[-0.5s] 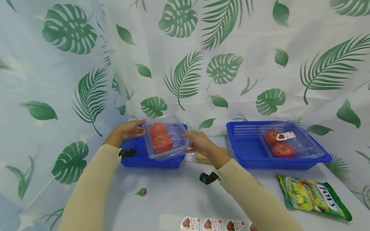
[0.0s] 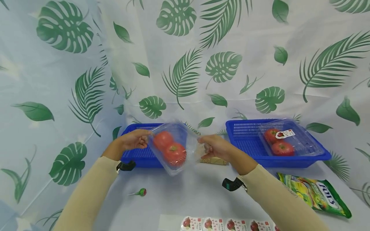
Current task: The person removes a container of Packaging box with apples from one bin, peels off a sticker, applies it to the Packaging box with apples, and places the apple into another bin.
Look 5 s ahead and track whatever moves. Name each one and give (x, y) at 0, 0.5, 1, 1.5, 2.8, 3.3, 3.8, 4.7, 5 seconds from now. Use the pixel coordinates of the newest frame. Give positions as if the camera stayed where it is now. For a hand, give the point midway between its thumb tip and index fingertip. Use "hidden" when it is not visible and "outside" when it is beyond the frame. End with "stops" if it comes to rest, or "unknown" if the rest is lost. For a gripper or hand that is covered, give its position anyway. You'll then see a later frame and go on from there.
clear plastic box with two apples: (173, 148) (189, 155) (202, 167) (210, 180) stops
left hand: (158, 136) (167, 148) (178, 161) (183, 178) (188, 187) (189, 187) (190, 186) (183, 217) (182, 220)
right hand: (203, 141) (220, 143) (234, 151) (238, 159) (240, 163) (240, 164) (240, 164) (245, 165) (241, 168)

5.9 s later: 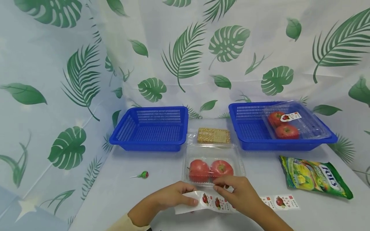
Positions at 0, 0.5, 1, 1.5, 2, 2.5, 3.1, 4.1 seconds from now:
strip of fruit stickers: (231, 205) (229, 201) (227, 203) (228, 202) (228, 202) (224, 204) (227, 202) (227, 207)
fruit label sticker: (208, 200) (211, 198) (211, 198) (212, 199) (214, 203) (216, 201) (221, 186) (224, 179)
left hand: (205, 202) (214, 198) (215, 200) (213, 202) (206, 203) (199, 204) (195, 201) (188, 196)
right hand: (219, 186) (215, 196) (215, 199) (217, 197) (222, 200) (226, 199) (233, 188) (236, 179)

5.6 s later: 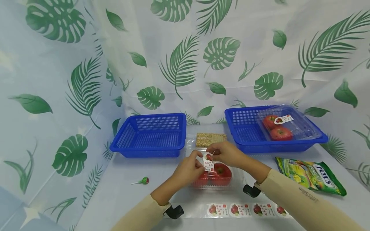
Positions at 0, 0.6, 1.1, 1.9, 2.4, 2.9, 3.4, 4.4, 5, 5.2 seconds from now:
left hand: (209, 163) (211, 170) (213, 173) (214, 173) (214, 172) (215, 163) (211, 171) (197, 160) (195, 168) (196, 169)
right hand: (215, 156) (215, 157) (214, 156) (214, 156) (214, 160) (219, 172) (222, 172) (240, 161) (242, 165) (242, 165)

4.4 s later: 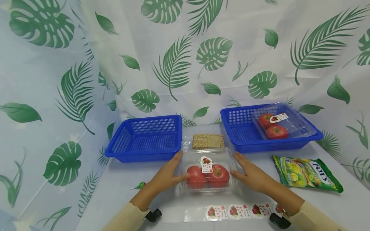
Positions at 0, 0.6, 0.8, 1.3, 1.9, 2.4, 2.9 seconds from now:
clear plastic box with two apples: (208, 172) (208, 172) (208, 173) (211, 174) (214, 160) (210, 155) (212, 153)
fruit label sticker: (206, 165) (206, 165) (207, 165) (209, 167) (212, 152) (211, 146) (210, 143)
left hand: (193, 163) (192, 171) (193, 171) (191, 167) (185, 151) (198, 158) (201, 151)
right hand: (237, 161) (239, 165) (239, 165) (242, 166) (246, 152) (244, 154) (242, 162)

